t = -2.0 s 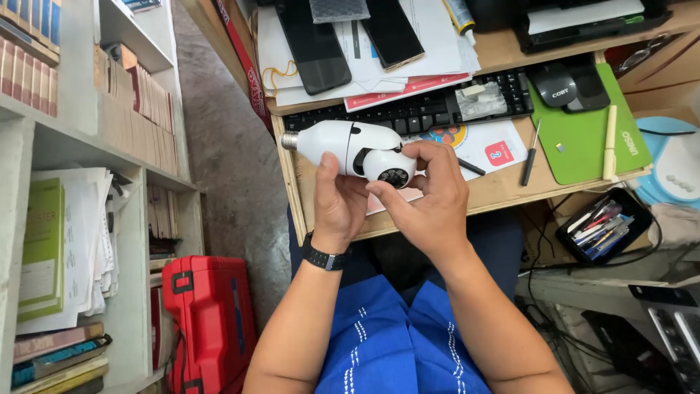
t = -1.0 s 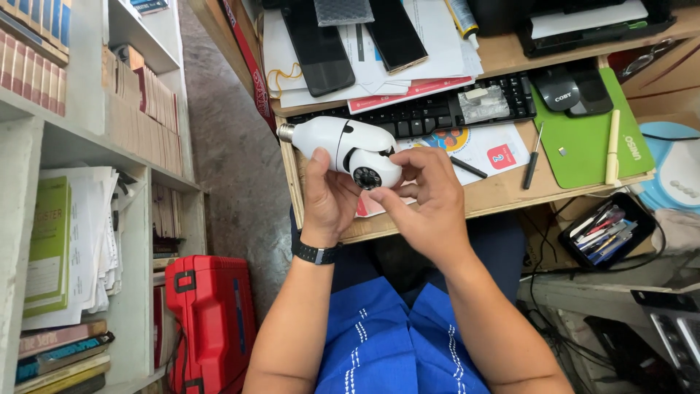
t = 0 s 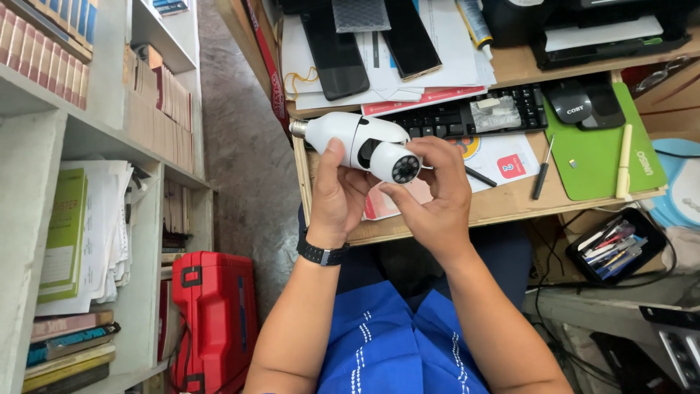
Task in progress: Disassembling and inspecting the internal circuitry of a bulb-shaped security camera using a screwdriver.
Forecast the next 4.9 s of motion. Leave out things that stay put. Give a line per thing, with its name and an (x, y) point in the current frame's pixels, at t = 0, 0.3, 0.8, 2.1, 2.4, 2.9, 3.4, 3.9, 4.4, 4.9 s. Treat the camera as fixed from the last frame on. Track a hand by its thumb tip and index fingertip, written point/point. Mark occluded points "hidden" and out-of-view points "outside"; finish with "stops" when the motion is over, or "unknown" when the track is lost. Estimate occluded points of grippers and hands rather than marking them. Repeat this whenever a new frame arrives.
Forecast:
white bulb-shaped security camera: (358, 141) (357, 140) (356, 141) (349, 147) (348, 148) (354, 153) (352, 153) stops
black-handled screwdriver: (468, 171) (468, 171) (468, 171) (468, 171) (468, 171) (468, 171) (468, 171) (468, 171) (482, 174) (479, 172)
left hand: (333, 137)/(362, 132) (330, 134)/(364, 132) (324, 130)/(369, 131) (316, 144)/(347, 122) (315, 144)/(347, 122) (319, 149)/(365, 124) (314, 144)/(375, 122) (309, 144)/(369, 127) (313, 143)/(370, 131) (314, 146)/(363, 130)
right hand: (380, 182)/(412, 143) (380, 180)/(411, 142) (376, 181)/(415, 133) (371, 203)/(369, 193) (369, 208)/(360, 205) (372, 216)/(351, 216) (366, 215)/(339, 217) (411, 189)/(396, 188) (474, 182)/(469, 171) (476, 177)/(471, 167)

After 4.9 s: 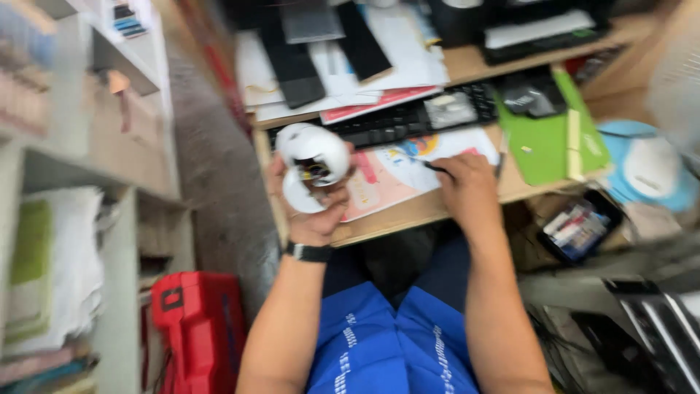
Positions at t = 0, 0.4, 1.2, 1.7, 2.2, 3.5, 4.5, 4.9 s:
black-handled screwdriver: (437, 167) (430, 158) (423, 172) (349, 181) (340, 181) (334, 181) stops
left hand: (278, 155)/(324, 136) (277, 157)/(327, 136) (276, 154)/(323, 135) (276, 146)/(321, 144) (275, 147)/(321, 147) (274, 151)/(312, 156) (272, 146)/(316, 149) (276, 154)/(314, 154)
right hand: (439, 173)/(434, 163) (453, 162)/(444, 153) (455, 171)/(456, 166) (371, 185)/(366, 184) (360, 183)/(353, 185) (349, 188)/(341, 187) (348, 185)/(333, 187) (350, 184)/(340, 182)

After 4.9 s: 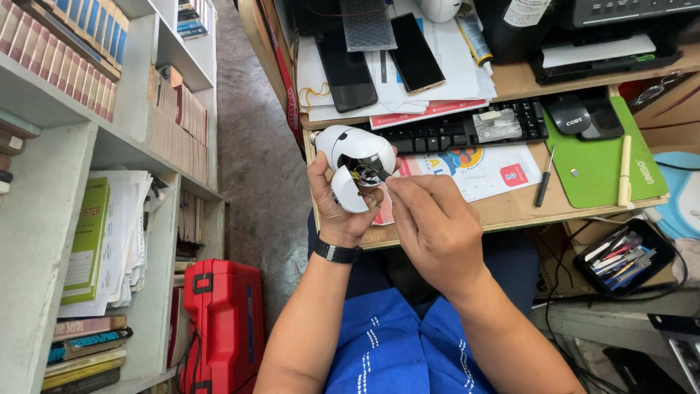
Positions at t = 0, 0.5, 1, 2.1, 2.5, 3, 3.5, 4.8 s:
black-handled screwdriver: (385, 176) (384, 176) (392, 178) (385, 182) (389, 182) (395, 186) (394, 187) (403, 193)
left hand: (323, 153)/(358, 156) (322, 151)/(358, 156) (319, 152)/(352, 152) (315, 141)/(349, 143) (323, 155)/(353, 147) (337, 155)/(363, 148) stops
right hand: (397, 186)/(389, 183) (396, 187)/(385, 185) (394, 182)/(401, 164) (387, 186)/(403, 198) (395, 187)/(409, 201) (403, 187)/(405, 191) stops

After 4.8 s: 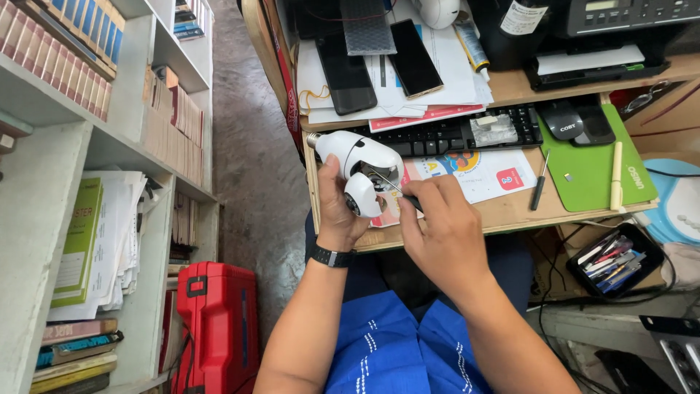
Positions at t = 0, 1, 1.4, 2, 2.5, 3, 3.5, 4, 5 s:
white bulb-shaped security camera: (357, 160) (377, 166) (389, 172) (398, 170) (394, 174) (399, 173) (401, 174) (401, 174) (407, 173)
black-handled screwdriver: (405, 196) (462, 203) (483, 205) stops
left hand: (334, 156)/(362, 152) (353, 167)/(374, 148) (370, 174)/(389, 155) (384, 172)/(392, 154) (388, 169)/(389, 154) (395, 169)/(392, 153) (397, 172)/(391, 153) stops
right hand: (404, 199)/(406, 191) (439, 203)/(464, 160) (414, 182)/(421, 153) (422, 180)/(429, 151) (414, 187)/(423, 156) (410, 183)/(422, 149) (412, 182)/(420, 157) (414, 179)/(421, 156) (418, 177)/(428, 154)

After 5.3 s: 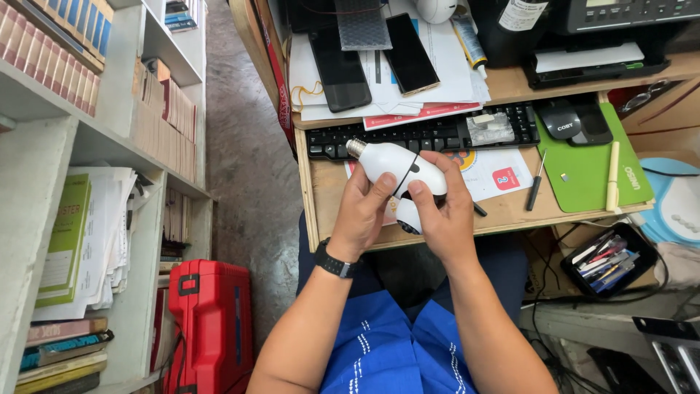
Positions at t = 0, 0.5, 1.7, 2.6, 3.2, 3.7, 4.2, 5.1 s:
right hand: (416, 180)/(427, 155) (416, 183)/(426, 156) (409, 191)/(422, 159) (407, 191)/(421, 159) (415, 186)/(423, 158) stops

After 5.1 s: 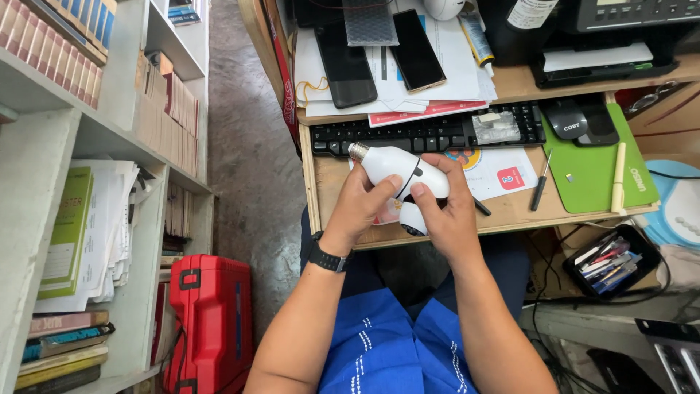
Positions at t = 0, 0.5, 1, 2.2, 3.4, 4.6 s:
white bulb-shaped security camera: (404, 175) (401, 174) (392, 174) (364, 162) (358, 162) (368, 165)
black-handled screwdriver: (479, 205) (479, 205) (479, 205) hidden (455, 195) (425, 194)
left hand: (400, 180)/(389, 159) (398, 177)/(388, 158) (401, 172)/(388, 156) (346, 140)/(354, 139) (334, 142)/(354, 138) (345, 143)/(363, 135)
right hand: (417, 184)/(428, 158) (412, 185)/(426, 158) (434, 177)/(416, 152) (429, 183)/(431, 159) (457, 202)/(453, 181) (408, 185)/(409, 183)

